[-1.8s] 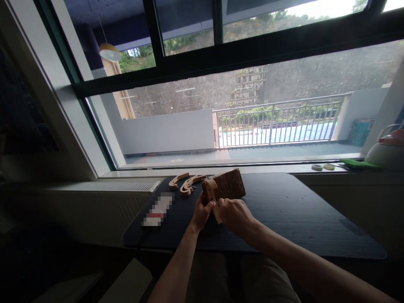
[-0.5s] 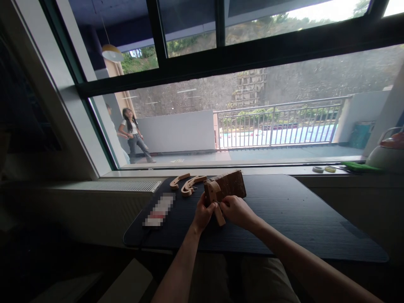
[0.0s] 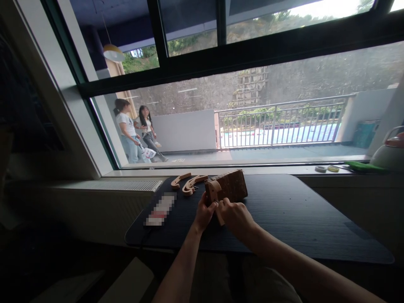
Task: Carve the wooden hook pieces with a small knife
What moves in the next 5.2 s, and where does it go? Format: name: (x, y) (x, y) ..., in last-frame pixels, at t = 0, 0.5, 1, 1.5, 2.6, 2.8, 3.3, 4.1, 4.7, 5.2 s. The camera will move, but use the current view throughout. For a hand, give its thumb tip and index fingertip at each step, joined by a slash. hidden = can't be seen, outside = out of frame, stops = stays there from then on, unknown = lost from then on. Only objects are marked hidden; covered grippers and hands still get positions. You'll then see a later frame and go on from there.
brown corrugated cardboard block: (229, 187) (230, 188) (229, 187) (230, 187) (230, 186) (230, 186) (229, 187) (230, 187) (225, 191) (232, 197)
wooden hook with two holes: (215, 197) (216, 199) (214, 196) (215, 197) (214, 197) (214, 197) (214, 197) (215, 198) (215, 194) (229, 207)
small dark-handled tool with metal shaft: hidden hidden hidden hidden hidden hidden hidden hidden (247, 200) (256, 197)
left hand: (216, 203)/(215, 193) (217, 203)/(214, 191) (216, 203)/(215, 192) (216, 204)/(214, 192) (217, 203)/(215, 192) (217, 203)/(215, 192) (217, 204)/(215, 191) (217, 203)/(215, 193) (217, 194)/(221, 199) (221, 212)/(219, 195)
right hand: (226, 210)/(220, 210) (221, 206)/(223, 209) (228, 210)/(222, 210) (227, 211)/(222, 211) (220, 208)/(219, 206) (221, 209)/(217, 196) (222, 206)/(222, 211) (230, 209)/(226, 214) (244, 208)/(243, 209) (248, 203)/(246, 201)

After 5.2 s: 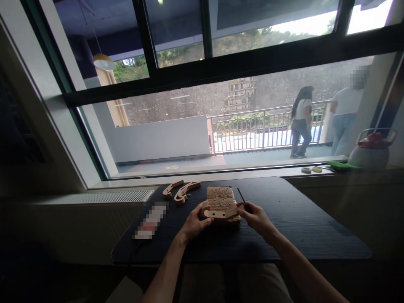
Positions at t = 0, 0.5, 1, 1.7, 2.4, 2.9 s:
brown corrugated cardboard block: (222, 203) (222, 202) (221, 201) (222, 208) (232, 229) (231, 228)
wooden hook with two holes: (219, 214) (219, 213) (220, 213) (236, 203) (224, 200) (224, 200)
small dark-handled tool with metal shaft: (244, 202) (246, 201) (247, 201) (257, 192) (244, 198) (243, 198)
left hand: (212, 219)/(209, 202) (213, 222)/(211, 204) (214, 223)/(211, 202) (212, 203)/(209, 194) (195, 203)/(194, 206) unknown
right hand: (236, 208)/(236, 207) (237, 206)/(236, 205) (237, 206)/(237, 205) (250, 197)/(249, 195) (237, 200)/(237, 198) (239, 200)/(238, 199)

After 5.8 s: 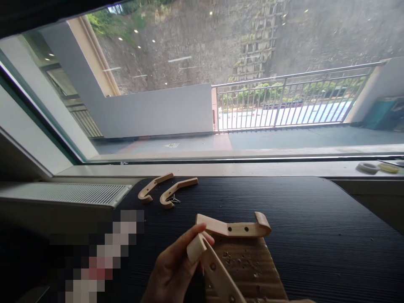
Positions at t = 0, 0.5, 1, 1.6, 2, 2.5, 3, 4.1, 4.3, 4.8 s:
wooden hook with two holes: (220, 278) hidden (261, 262) (249, 252) (242, 254) (252, 297) (242, 258) (241, 252) (242, 258) (242, 259)
small dark-handled tool with metal shaft: hidden (310, 290) (326, 250) (319, 248) (294, 262) (298, 267) (303, 272) (290, 268) (297, 282) (295, 278)
left hand: (196, 252)/(203, 226) (287, 286)/(285, 282) (229, 269)/(229, 240) (222, 259)/(223, 244) (219, 251)/(212, 234) outside/(219, 287) (211, 267)/(211, 241) (213, 250)/(212, 240) (212, 253)/(211, 242) (214, 256)/(214, 249)

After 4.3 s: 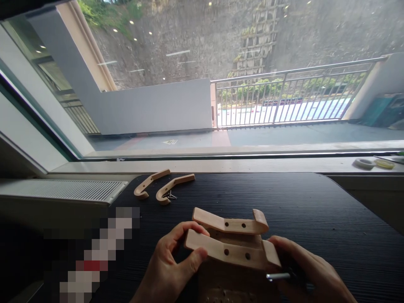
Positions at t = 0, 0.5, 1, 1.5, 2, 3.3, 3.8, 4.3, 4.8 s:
wooden hook with two holes: (234, 254) (234, 256) (234, 258) (235, 263) (237, 264) (230, 279) outside (234, 281) (233, 275)
small dark-handled tool with metal shaft: (289, 277) (287, 273) (283, 274) (262, 264) (261, 261) (276, 302) outside outside (283, 300)
left hand: (205, 250)/(204, 238) (207, 253)/(208, 245) (207, 254)/(209, 249) (201, 261)/(200, 232) outside/(230, 242) (214, 282)/(215, 273) outside/(212, 294) (203, 284)/(211, 272) (203, 280)/(215, 267)
right hand: (279, 268)/(269, 243) (276, 268)/(262, 241) (275, 269)/(261, 242) (269, 264)/(262, 245) (270, 264)/(262, 249) (282, 294)/(256, 259) unknown

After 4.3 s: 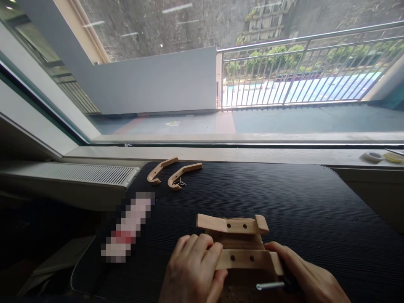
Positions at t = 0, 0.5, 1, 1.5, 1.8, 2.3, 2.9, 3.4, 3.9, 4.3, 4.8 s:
wooden hook with two holes: (241, 258) (240, 254) (241, 255) (240, 260) (239, 263) (237, 259) (233, 258) (234, 258) (235, 261) (237, 264) (225, 267)
small dark-handled tool with metal shaft: (282, 284) (278, 273) (267, 270) (266, 269) (307, 254) (177, 178) (178, 177) (178, 176) (193, 177) (253, 244) (236, 280)
left hand: (217, 260)/(223, 252) (216, 256)/(225, 247) (216, 260)/(227, 252) (219, 266)/(224, 266) (221, 267)/(223, 267) (220, 271)/(221, 255) (211, 256)/(221, 250) (216, 263)/(219, 251) (219, 271)/(220, 261) (219, 268)/(223, 265) (222, 262)/(221, 268)
right hand: (280, 277)/(269, 249) (282, 268)/(265, 242) (278, 267)/(263, 249) (275, 269)/(264, 236) (292, 256)/(280, 231) (175, 184)/(178, 179) (179, 185)/(181, 181) (178, 184)/(181, 180) (195, 187)/(200, 190) (253, 252)/(253, 255) (239, 265)/(238, 271)

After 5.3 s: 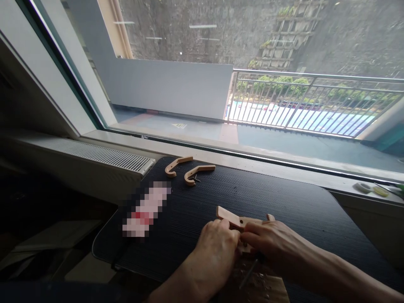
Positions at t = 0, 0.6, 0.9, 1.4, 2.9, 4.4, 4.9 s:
wooden hook with two holes: (244, 247) (242, 245) (248, 247) (252, 248) (261, 244) stops
small dark-handled tool with metal shaft: (254, 263) (255, 268) (258, 262) (274, 246) (279, 262) (277, 266) (280, 266)
left hand: (239, 241)/(242, 244) (241, 242)/(241, 247) (242, 241)/(241, 244) (241, 248)/(239, 251) (249, 238)/(254, 245) stops
right hand: (253, 252)/(247, 253) (251, 248)/(254, 259) (258, 252)/(248, 250) (282, 253)/(274, 244) (292, 248)/(274, 232) (288, 255)/(275, 240) (289, 253)/(272, 223)

